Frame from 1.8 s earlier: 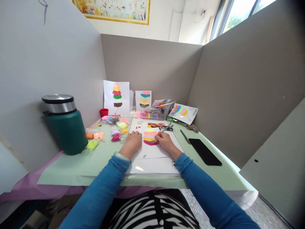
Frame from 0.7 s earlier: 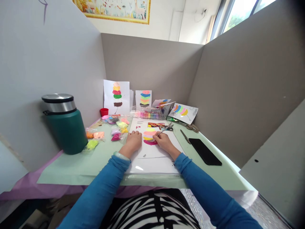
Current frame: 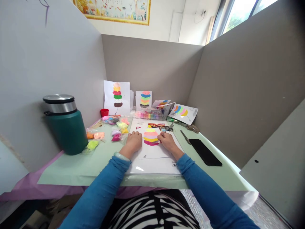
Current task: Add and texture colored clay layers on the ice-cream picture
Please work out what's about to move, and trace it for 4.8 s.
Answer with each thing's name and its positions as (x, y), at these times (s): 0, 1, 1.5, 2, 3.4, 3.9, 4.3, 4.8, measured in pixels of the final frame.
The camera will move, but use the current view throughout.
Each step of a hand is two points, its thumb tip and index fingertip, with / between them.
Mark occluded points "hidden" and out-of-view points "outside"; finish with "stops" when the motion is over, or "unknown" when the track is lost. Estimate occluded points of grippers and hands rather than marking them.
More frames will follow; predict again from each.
metal fork: (163, 133) (163, 133) (165, 133) (169, 131) stops

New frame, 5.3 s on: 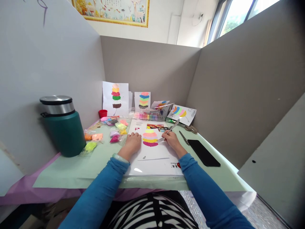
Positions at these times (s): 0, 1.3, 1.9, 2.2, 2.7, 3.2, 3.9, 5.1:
metal fork: (169, 131) (160, 133) (139, 131) (138, 130) (140, 131) (137, 130) (134, 130) (134, 131)
left hand: (138, 139)/(140, 139) (148, 140)/(151, 134) (145, 135)/(147, 138) (144, 137)/(145, 139) (144, 139)/(146, 140) (143, 139)/(144, 139) (140, 138)/(141, 139) (140, 139)/(141, 139)
right hand: (163, 135)/(163, 137) (155, 134)/(156, 137) (161, 132)/(160, 136) (162, 137)/(162, 138) stops

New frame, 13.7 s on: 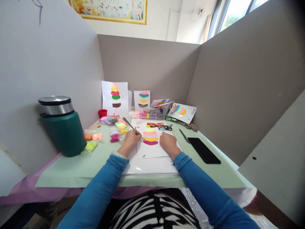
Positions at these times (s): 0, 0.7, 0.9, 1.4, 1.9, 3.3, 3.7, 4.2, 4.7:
metal fork: (133, 129) (132, 128) (133, 129) (133, 129) (134, 129) (152, 134) (165, 128) (162, 130) (162, 131)
left hand: (139, 136)/(140, 136) (138, 136)/(139, 136) (138, 136)/(139, 137) (137, 136)/(138, 136) (137, 136)/(138, 136) (148, 138)/(147, 138) (138, 137)/(138, 136) stops
right hand: (162, 136)/(163, 137) (162, 136)/(163, 137) (162, 136)/(163, 137) (162, 136)/(163, 137) (162, 136)/(163, 137) (155, 132)/(152, 134) (166, 126)/(163, 130) (162, 127)/(159, 131) (162, 128)/(160, 132)

